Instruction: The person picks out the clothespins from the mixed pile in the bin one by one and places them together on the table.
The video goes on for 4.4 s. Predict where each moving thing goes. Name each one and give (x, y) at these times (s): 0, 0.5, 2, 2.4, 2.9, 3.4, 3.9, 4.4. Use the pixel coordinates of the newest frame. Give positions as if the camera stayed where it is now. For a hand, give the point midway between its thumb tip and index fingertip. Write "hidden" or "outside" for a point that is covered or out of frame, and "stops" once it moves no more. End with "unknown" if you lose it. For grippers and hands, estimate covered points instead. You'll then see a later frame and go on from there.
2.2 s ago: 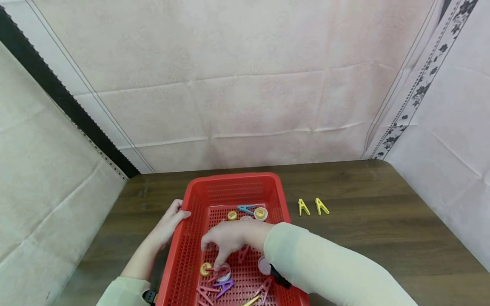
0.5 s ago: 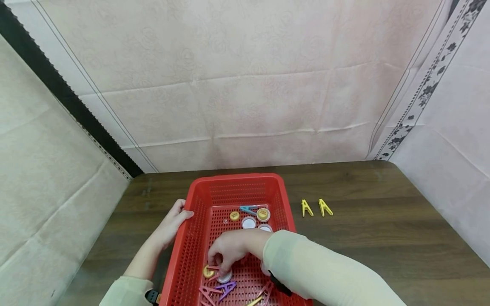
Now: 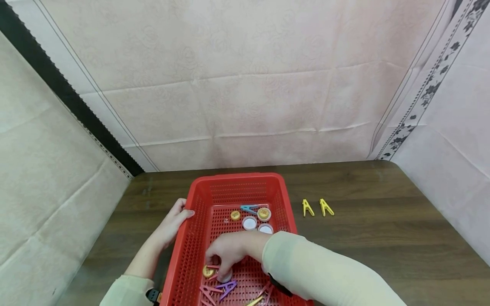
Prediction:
pink clothespin: (214, 270) (212, 257) (211, 256) (209, 257) (209, 255) (211, 252) (211, 245) (220, 221)
white bottle cap: (226, 275) hidden (209, 258) (210, 255) stops
right hand: (212, 273) (212, 262) (205, 260) (205, 264) (205, 260) (211, 259) (212, 249) (217, 224)

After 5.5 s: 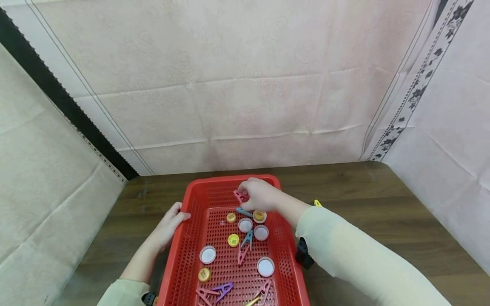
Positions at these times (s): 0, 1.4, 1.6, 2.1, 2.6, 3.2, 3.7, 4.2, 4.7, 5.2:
pink clothespin: (240, 196) (276, 181) (283, 179) (306, 178) (323, 182) (336, 193) (336, 201) (337, 201) (337, 201) (338, 205)
right hand: (238, 199) (273, 186) (280, 185) (303, 183) (321, 187) (333, 198) (335, 206) (336, 209) (337, 209) (331, 190)

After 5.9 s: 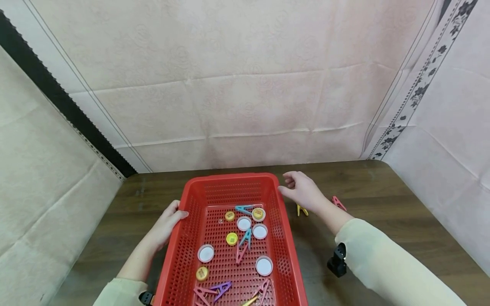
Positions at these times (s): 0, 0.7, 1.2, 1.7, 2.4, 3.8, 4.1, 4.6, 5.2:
right hand: (280, 182) (265, 184) (248, 187) (241, 189) (236, 203) (239, 213) (241, 214) (242, 215) (244, 220)

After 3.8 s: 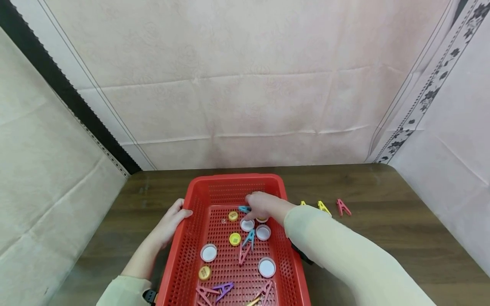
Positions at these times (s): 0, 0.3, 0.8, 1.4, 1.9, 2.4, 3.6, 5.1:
light blue clothespin: (244, 209) (245, 209) (245, 211) (245, 216) (247, 217) (245, 217) (244, 218) (244, 223)
right hand: (243, 213) (244, 215) (246, 216) (248, 221) (248, 222) (247, 218) (246, 223) (245, 226)

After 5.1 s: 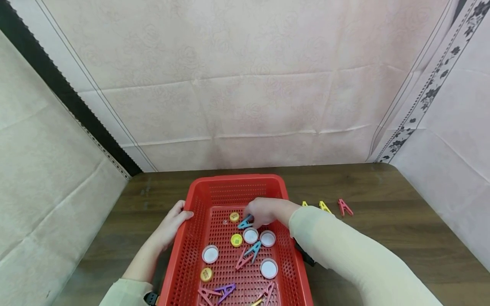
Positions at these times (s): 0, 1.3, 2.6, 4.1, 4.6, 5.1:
light blue clothespin: (245, 224) (239, 219) (266, 190) (335, 183) (353, 190) (358, 199)
right hand: (247, 227) (239, 220) (267, 195) (335, 188) (351, 194) (356, 203)

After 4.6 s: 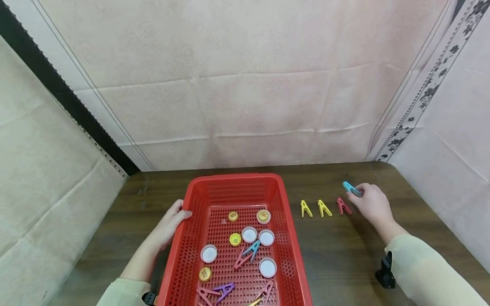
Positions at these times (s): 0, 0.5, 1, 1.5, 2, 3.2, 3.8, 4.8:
light blue clothespin: (351, 189) (356, 198) (362, 204) stops
right hand: (350, 193) (355, 202) (361, 208) (363, 211) (365, 212) (313, 173) (288, 172) (245, 217)

